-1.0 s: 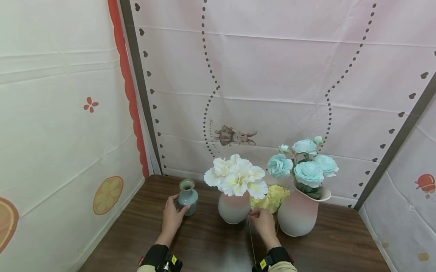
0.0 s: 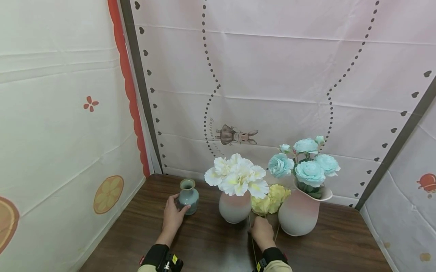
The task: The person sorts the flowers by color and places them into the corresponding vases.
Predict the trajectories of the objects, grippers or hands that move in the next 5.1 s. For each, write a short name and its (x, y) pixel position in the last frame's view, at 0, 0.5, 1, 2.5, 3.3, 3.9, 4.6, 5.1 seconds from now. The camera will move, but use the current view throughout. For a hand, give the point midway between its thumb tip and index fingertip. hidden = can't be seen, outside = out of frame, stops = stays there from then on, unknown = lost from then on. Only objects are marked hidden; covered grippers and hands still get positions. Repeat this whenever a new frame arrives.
white iris flower with stem: (250, 224) (250, 222) (251, 221) (264, 170) (262, 158) (271, 141) (301, 127) (303, 119)
right hand: (244, 228) (244, 230) (246, 231) (246, 208) (245, 198) (246, 185) (252, 162) (252, 155)

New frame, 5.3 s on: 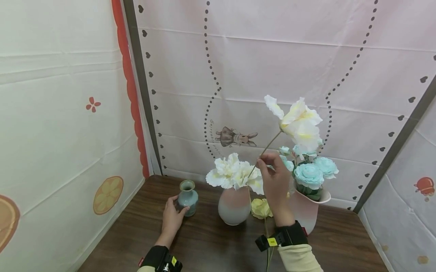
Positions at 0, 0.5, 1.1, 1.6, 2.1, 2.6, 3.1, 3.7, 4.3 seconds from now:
white iris flower with stem: (297, 123) (293, 126) (270, 134) (259, 137) (254, 135) (242, 165) (248, 169) stops
right hand: (250, 158) (249, 159) (239, 166) (235, 169) (233, 168) (239, 173) (251, 184) (258, 195) (262, 205)

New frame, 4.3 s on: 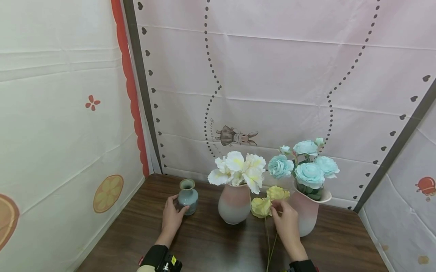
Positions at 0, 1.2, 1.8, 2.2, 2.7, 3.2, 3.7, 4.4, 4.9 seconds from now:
yellow iris flower with stem: (260, 207) (260, 207) (260, 207) (260, 207) (261, 206) (261, 206) (261, 207) (262, 204) (265, 199)
right hand: (262, 204) (262, 226) (261, 233) (260, 235) (260, 236) (259, 238) (258, 239) (258, 237) (258, 233)

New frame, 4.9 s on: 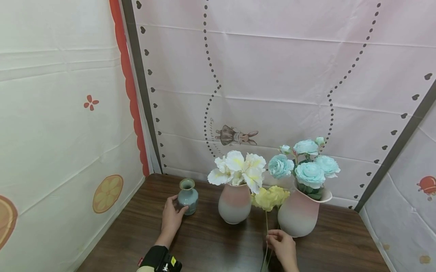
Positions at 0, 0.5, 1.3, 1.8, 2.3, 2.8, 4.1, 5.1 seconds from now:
yellow iris flower with stem: (265, 199) (269, 196) (274, 193) (277, 196) (277, 202) (277, 202) (247, 191) (207, 162)
right hand: (259, 233) (259, 231) (258, 230) (256, 229) (251, 229) (248, 226) (223, 212) (193, 182)

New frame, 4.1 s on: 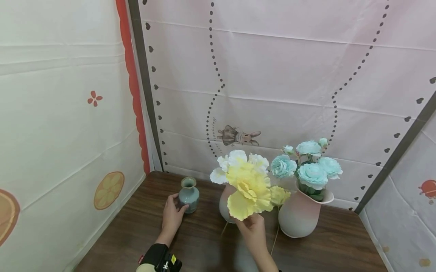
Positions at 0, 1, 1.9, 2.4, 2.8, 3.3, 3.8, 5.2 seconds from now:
yellow iris flower with stem: (249, 190) (211, 161) (206, 154) (197, 150) (188, 161) (182, 183) stops
right hand: (225, 212) (196, 181) (195, 166) (190, 164) (187, 168) (190, 169) (192, 173) (206, 204)

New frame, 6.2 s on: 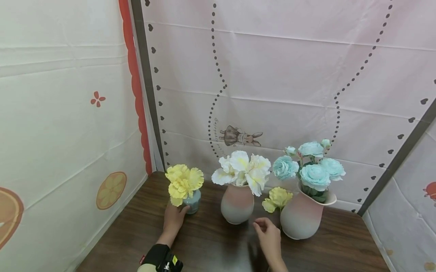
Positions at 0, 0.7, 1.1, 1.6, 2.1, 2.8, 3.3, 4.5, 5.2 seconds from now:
yellow iris flower with stem: (278, 199) (278, 199) (280, 199) (276, 199) (272, 197) (275, 186) (279, 188) (281, 195) (266, 181)
right hand: (245, 221) (263, 234) (264, 241) (262, 243) (260, 238) (259, 237) (254, 244) (238, 238) (226, 221)

